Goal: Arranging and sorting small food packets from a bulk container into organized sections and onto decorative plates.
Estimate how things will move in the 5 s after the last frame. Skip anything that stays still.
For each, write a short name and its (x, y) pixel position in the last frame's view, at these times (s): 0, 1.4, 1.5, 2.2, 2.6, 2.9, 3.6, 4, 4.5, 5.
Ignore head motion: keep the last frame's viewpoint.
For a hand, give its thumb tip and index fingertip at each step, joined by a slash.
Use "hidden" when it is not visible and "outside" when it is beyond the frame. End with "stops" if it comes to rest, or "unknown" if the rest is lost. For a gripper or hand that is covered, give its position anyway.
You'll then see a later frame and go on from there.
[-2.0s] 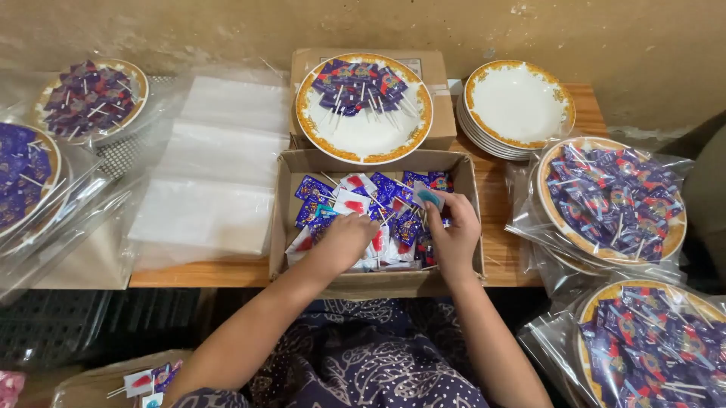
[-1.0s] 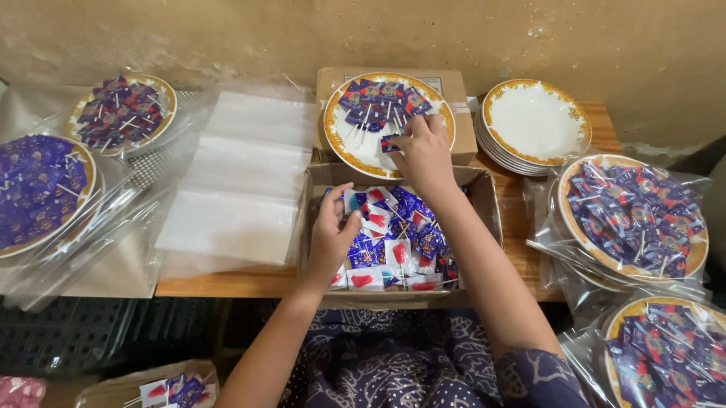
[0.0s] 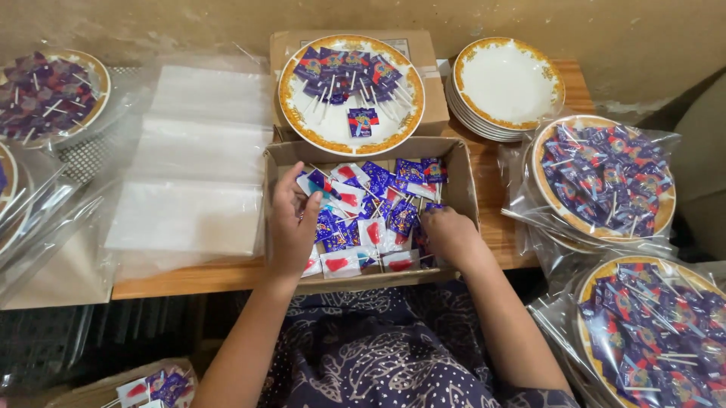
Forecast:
purple-wrapped lollipop: (318, 187) (357, 125) stops
purple-wrapped lollipop: hidden (417, 220) (417, 220) (469, 186) (457, 185) (427, 151) (382, 117) stops
purple-wrapped lollipop: hidden hidden hidden hidden hidden hidden (307, 196) (317, 161) (349, 111) (352, 111)
left hand: (312, 197)/(296, 168) (350, 128)/(356, 124) (358, 127)/(362, 116) (419, 245)/(424, 237) (410, 243)/(416, 245) (381, 225)/(392, 221) (298, 200)/(301, 197) (300, 172)/(305, 168) (340, 121)/(347, 119) (339, 119)/(349, 112)
right hand: (430, 239)/(430, 230) (419, 233)/(409, 211) (427, 228)/(413, 217) (466, 192)/(463, 181) (464, 193)/(464, 176) (430, 160)/(435, 151) (387, 128)/(388, 128) (416, 162)/(416, 162) (419, 170)/(419, 171) (445, 163)/(442, 159)

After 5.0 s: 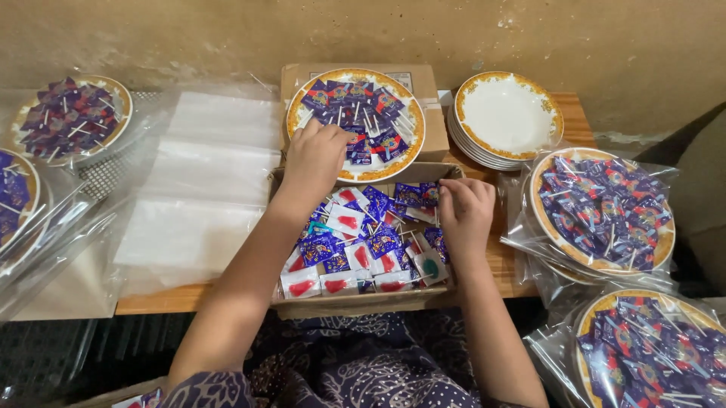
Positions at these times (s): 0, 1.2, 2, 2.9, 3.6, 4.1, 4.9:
purple-wrapped lollipop: hidden (387, 215) (314, 159) (326, 142) stops
purple-wrapped lollipop: hidden hidden (425, 245) (427, 229) (398, 162) (387, 145) (379, 146)
left hand: (343, 145)/(352, 139) (385, 220)/(383, 208) (305, 167)/(309, 165) (326, 162)/(332, 151) (318, 226)/(327, 216) (331, 237)/(335, 228) (335, 281)/(333, 269)
right hand: (444, 190)/(442, 186) (393, 213)/(394, 200) (422, 249)/(416, 240) (429, 245)/(422, 217) (409, 168)/(401, 160) (392, 155)/(389, 148) (398, 267)/(401, 253)

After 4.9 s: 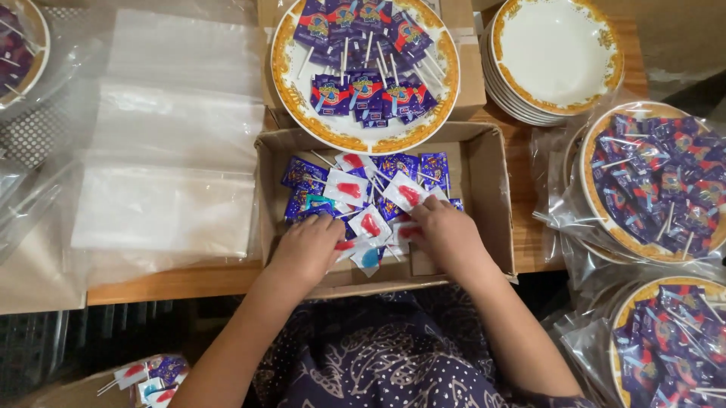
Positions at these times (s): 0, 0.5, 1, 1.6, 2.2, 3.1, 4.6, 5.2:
purple-wrapped lollipop: (369, 258) (369, 258) (400, 268) (435, 189) (313, 93) (310, 80) hidden hidden
left hand: (339, 255)/(336, 242) (328, 228)/(327, 205) (328, 224)/(328, 206) (295, 204)/(300, 187) (296, 210)/(307, 196) (310, 232)/(314, 221) (235, 393)/(223, 383) outside
right hand: (411, 242)/(415, 225) (372, 258)/(359, 254) (410, 268)/(393, 254) (440, 181)/(450, 146) (320, 90)/(322, 97) (337, 216)/(339, 213) (260, 373)/(268, 354) outside/(209, 396)

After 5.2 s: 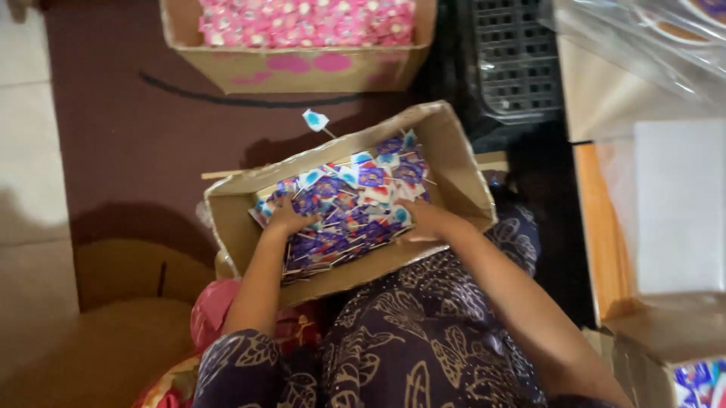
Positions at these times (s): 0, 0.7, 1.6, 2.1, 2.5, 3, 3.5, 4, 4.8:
handful of wrapped lollipops: (354, 210) (364, 199) (414, 166) (542, 159) outside outside outside hidden hidden
left hand: (321, 218)/(292, 196) (373, 224)/(345, 197) (417, 196)/(402, 156) (508, 199)/(506, 131) outside outside outside (696, 330)/(705, 323) outside
right hand: (397, 244)/(396, 202) (387, 241)/(389, 189) (396, 208)/(395, 172) (459, 203)/(481, 155) outside outside outside outside (713, 325)/(720, 318)

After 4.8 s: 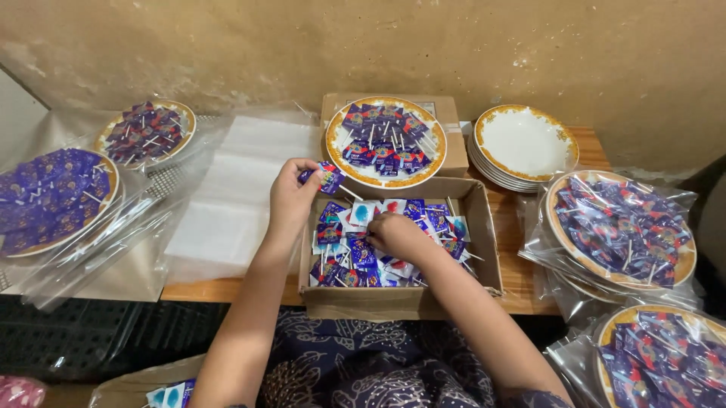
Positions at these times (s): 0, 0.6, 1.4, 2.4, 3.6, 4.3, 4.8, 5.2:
purple-wrapped lollipop: (328, 178) (334, 172) (361, 151) (361, 151) hidden hidden hidden hidden
purple-wrapped lollipop: (362, 213) (362, 213) (362, 213) (365, 212) (333, 211) (341, 222) stops
purple-wrapped lollipop: hidden hidden hidden hidden (386, 220) (437, 172) (419, 160) (405, 159)
left hand: (320, 173)/(316, 169) (337, 184)/(335, 163) (338, 160)/(343, 159) (346, 230)/(338, 201) (323, 218)/(330, 210) (339, 228)/(346, 219) (345, 232)/(351, 224) (348, 233)/(354, 225)
right hand: (370, 242)/(369, 234) (370, 245)/(370, 240) (370, 245)/(371, 240) (381, 215)/(380, 207) (385, 237)/(387, 225) (448, 175)/(445, 175) (422, 166)/(424, 161) (394, 170)/(407, 151)

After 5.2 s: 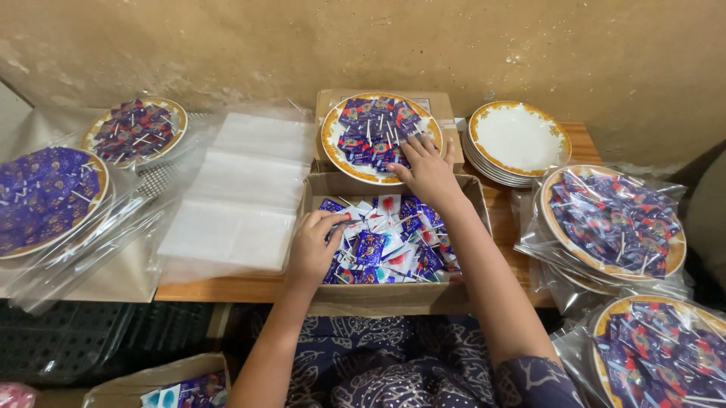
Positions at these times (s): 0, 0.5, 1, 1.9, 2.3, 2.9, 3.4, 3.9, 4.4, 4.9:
purple-wrapped lollipop: (339, 220) (346, 221) (347, 217) (333, 136) (345, 141) (343, 139) hidden hidden hidden hidden
purple-wrapped lollipop: hidden hidden hidden hidden hidden (435, 209) (433, 199) (429, 203) (420, 161) (404, 158)
purple-wrapped lollipop: hidden hidden hidden hidden hidden hidden hidden (370, 236) (362, 223) (360, 218)
left hand: (343, 227)/(349, 219) (343, 225)/(347, 217) (341, 223)/(349, 215) (340, 145)/(340, 145) (346, 150)/(347, 141) (343, 232)/(349, 229) (380, 253)/(388, 245) (365, 242)/(373, 212) (360, 227)/(369, 224) (356, 222)/(364, 219)
right hand: (388, 164)/(400, 144) (457, 205)/(457, 204) (451, 222)/(450, 224) (452, 219)/(451, 219) (452, 211)/(451, 197) (437, 213)/(435, 201) (431, 205)/(431, 197) (436, 212)/(430, 187) (432, 168)/(429, 164) (406, 163)/(406, 161)

